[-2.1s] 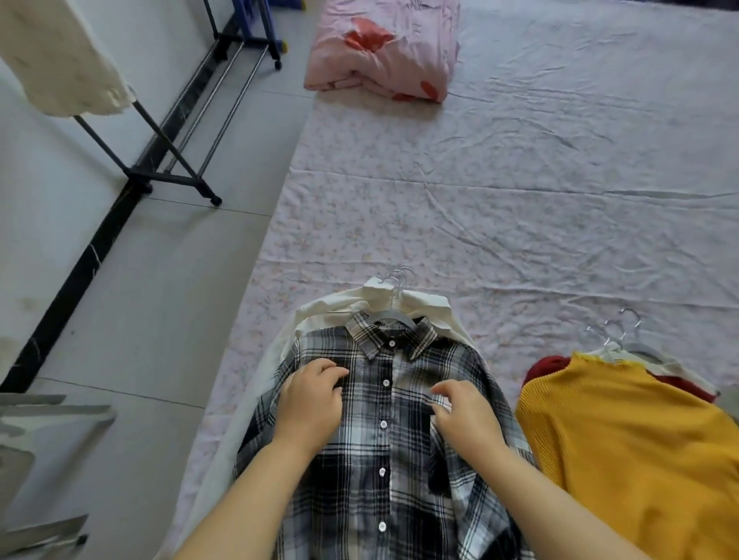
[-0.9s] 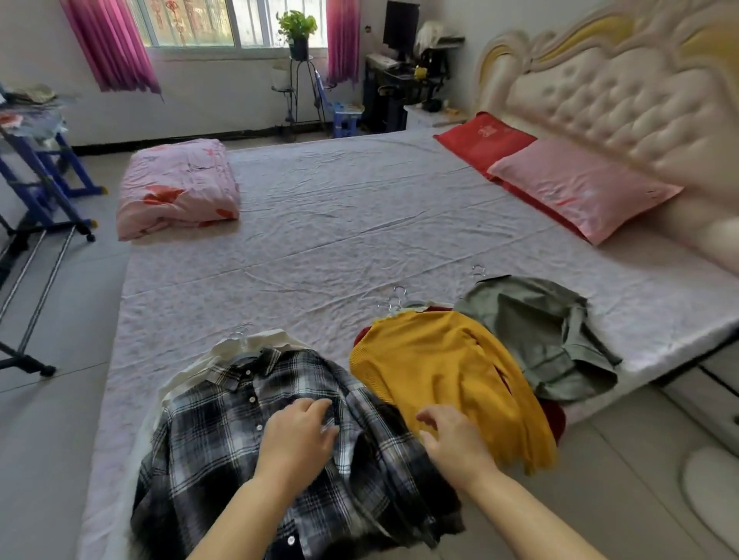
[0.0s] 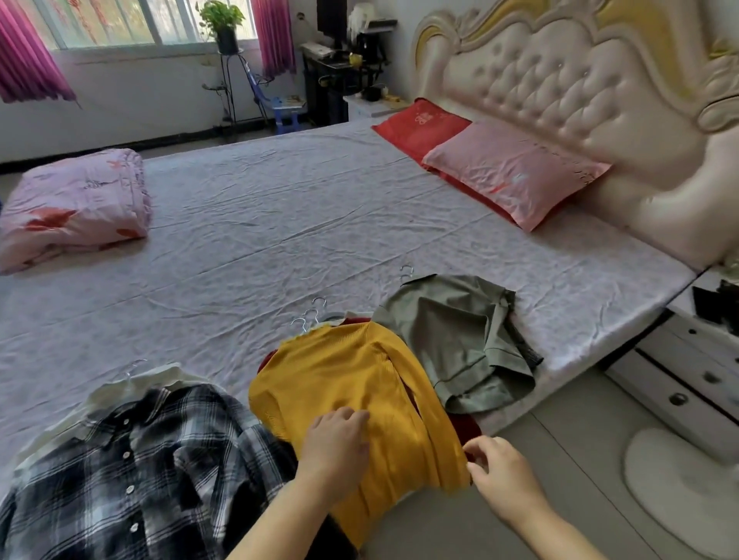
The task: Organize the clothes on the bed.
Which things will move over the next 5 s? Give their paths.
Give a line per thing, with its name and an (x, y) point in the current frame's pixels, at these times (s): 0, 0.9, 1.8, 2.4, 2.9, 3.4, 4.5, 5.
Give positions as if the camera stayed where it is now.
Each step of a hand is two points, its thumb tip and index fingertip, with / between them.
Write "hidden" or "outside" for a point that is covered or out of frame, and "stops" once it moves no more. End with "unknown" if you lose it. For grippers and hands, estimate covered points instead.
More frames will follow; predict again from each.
bunch of hangered tops with olive green shirt: (456, 341) (456, 341) (452, 382) (463, 392) (466, 390) (469, 385) (459, 372) (463, 333)
left hand: (373, 429)/(373, 399) (398, 299)/(390, 286) (410, 282)/(399, 275) (418, 295)/(402, 292) (418, 297)/(402, 292) (418, 296)/(403, 290) (415, 287)/(401, 277) (441, 222)/(428, 212)
right hand: (466, 456)/(459, 442) (462, 297)/(456, 294) (439, 272)/(437, 269) (444, 285)/(436, 281) (426, 270)/(424, 273) (420, 278)/(423, 278) (423, 247)/(424, 247) (452, 195)/(455, 194)

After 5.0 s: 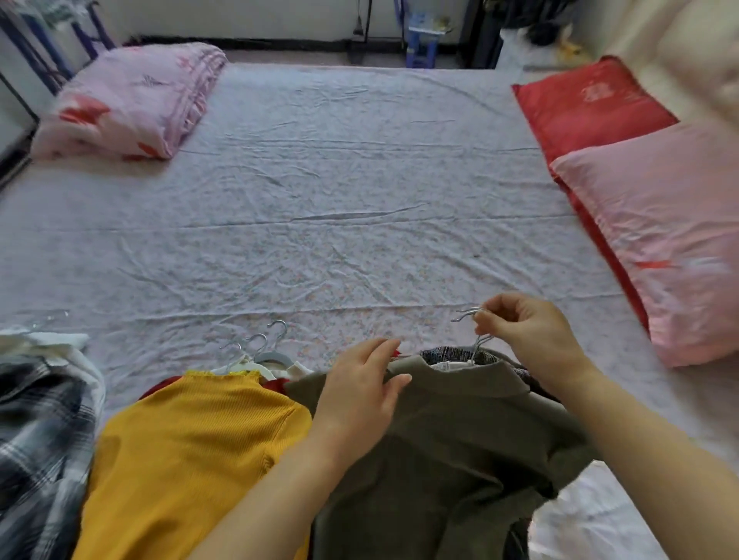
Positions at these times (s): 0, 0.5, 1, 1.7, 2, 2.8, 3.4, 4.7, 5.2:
bunch of hangered tops with olive green shirt: (445, 468) (400, 486) hidden outside outside (92, 447) (86, 430) (102, 440) (53, 475)
bunch of hangered sweaters with yellow sweater: (191, 462) (191, 462) (191, 462) (191, 462) (191, 462) (291, 438) (301, 423) (318, 427) (312, 434)
left hand: (407, 370)/(400, 329) (364, 340)/(346, 252) outside outside outside (114, 377)/(109, 385) (100, 371)/(108, 373) (117, 376)/(118, 381) (75, 392)/(80, 395)
right hand: (471, 314)/(474, 321) (302, 219)/(288, 241) unknown

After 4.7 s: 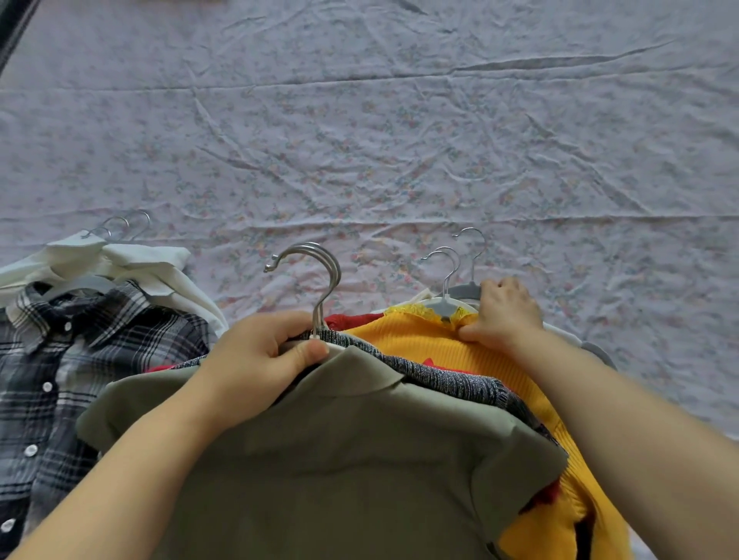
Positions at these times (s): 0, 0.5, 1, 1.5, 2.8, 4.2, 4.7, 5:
bunch of hangered tops with olive green shirt: (335, 468) (319, 509) outside outside outside (425, 539) (423, 527) (423, 527)
bunch of hangered sweaters with yellow sweater: (508, 387) (538, 409) outside outside outside stops
left hand: (324, 341)/(322, 347) (300, 395)/(309, 400) unknown
right hand: (459, 331)/(486, 293) (475, 338)/(481, 330) outside unknown

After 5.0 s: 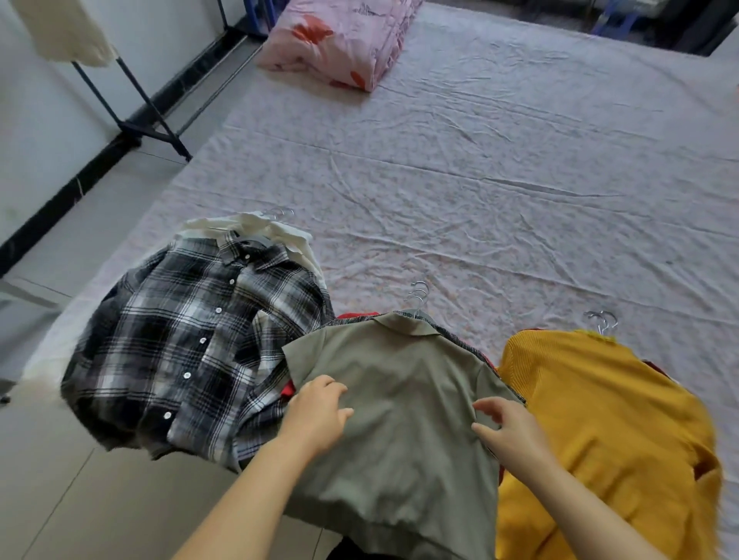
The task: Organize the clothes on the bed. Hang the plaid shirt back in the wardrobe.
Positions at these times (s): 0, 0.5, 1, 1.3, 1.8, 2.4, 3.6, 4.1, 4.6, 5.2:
black and white plaid shirt on hanger: (202, 346) (202, 346) (202, 346) (202, 346) (202, 346) (202, 346) (202, 346) (229, 342) (184, 318) outside
left hand: (351, 401)/(345, 378) (322, 526)/(314, 485) (257, 533)/(258, 486) (140, 481)/(154, 439) (82, 400)/(100, 374) (135, 315)/(147, 299) (188, 279)/(198, 270) (185, 309)/(194, 303) (132, 247)/(132, 216) outside
right hand: (470, 421)/(470, 400) (482, 499)/(477, 468) (429, 511)/(427, 479) (314, 490)/(322, 464) (234, 430)/(242, 410) (244, 323)/(248, 317) (263, 270)/(269, 266) (259, 245)/(269, 244) (197, 245)/(198, 238) outside

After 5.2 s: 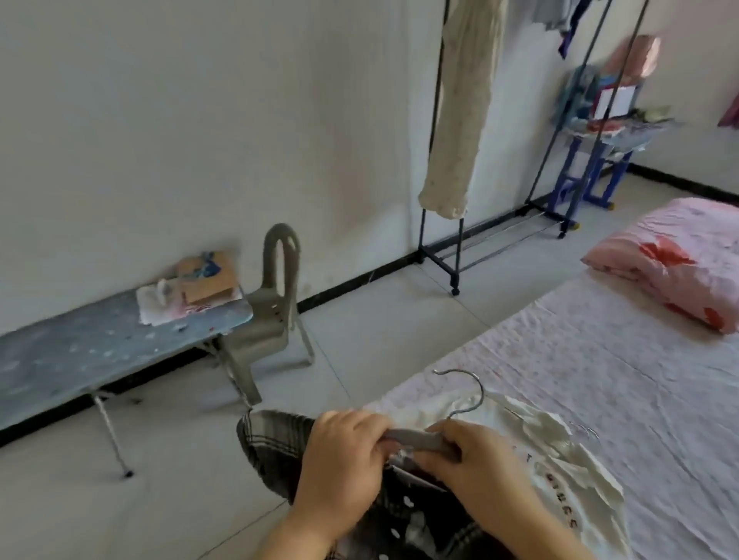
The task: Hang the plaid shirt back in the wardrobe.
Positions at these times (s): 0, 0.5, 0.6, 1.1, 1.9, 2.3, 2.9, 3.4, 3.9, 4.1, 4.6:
black and white plaid shirt on hanger: (387, 508) outside outside outside hidden hidden hidden hidden hidden hidden hidden
left hand: (399, 449)/(397, 442) outside outside unknown
right hand: (409, 456)/(430, 459) outside outside unknown

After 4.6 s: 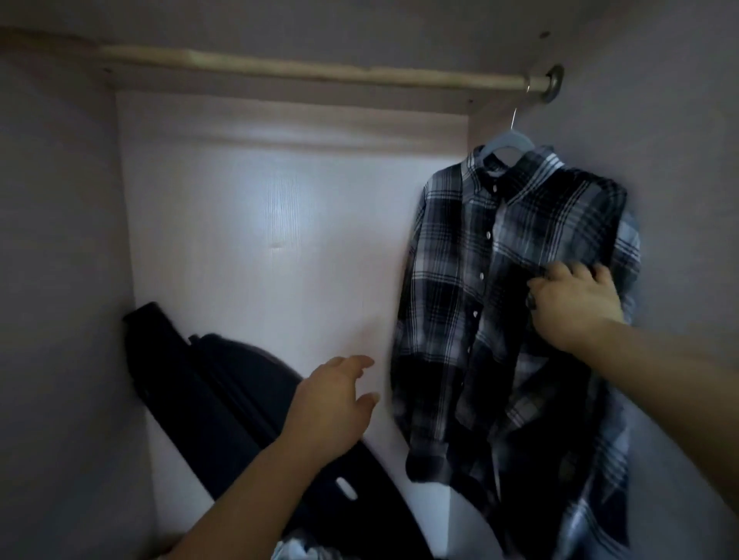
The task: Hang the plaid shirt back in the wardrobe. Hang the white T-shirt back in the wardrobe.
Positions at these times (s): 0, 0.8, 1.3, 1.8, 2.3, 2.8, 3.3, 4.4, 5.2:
left hand: (379, 381)/(375, 346) outside unknown

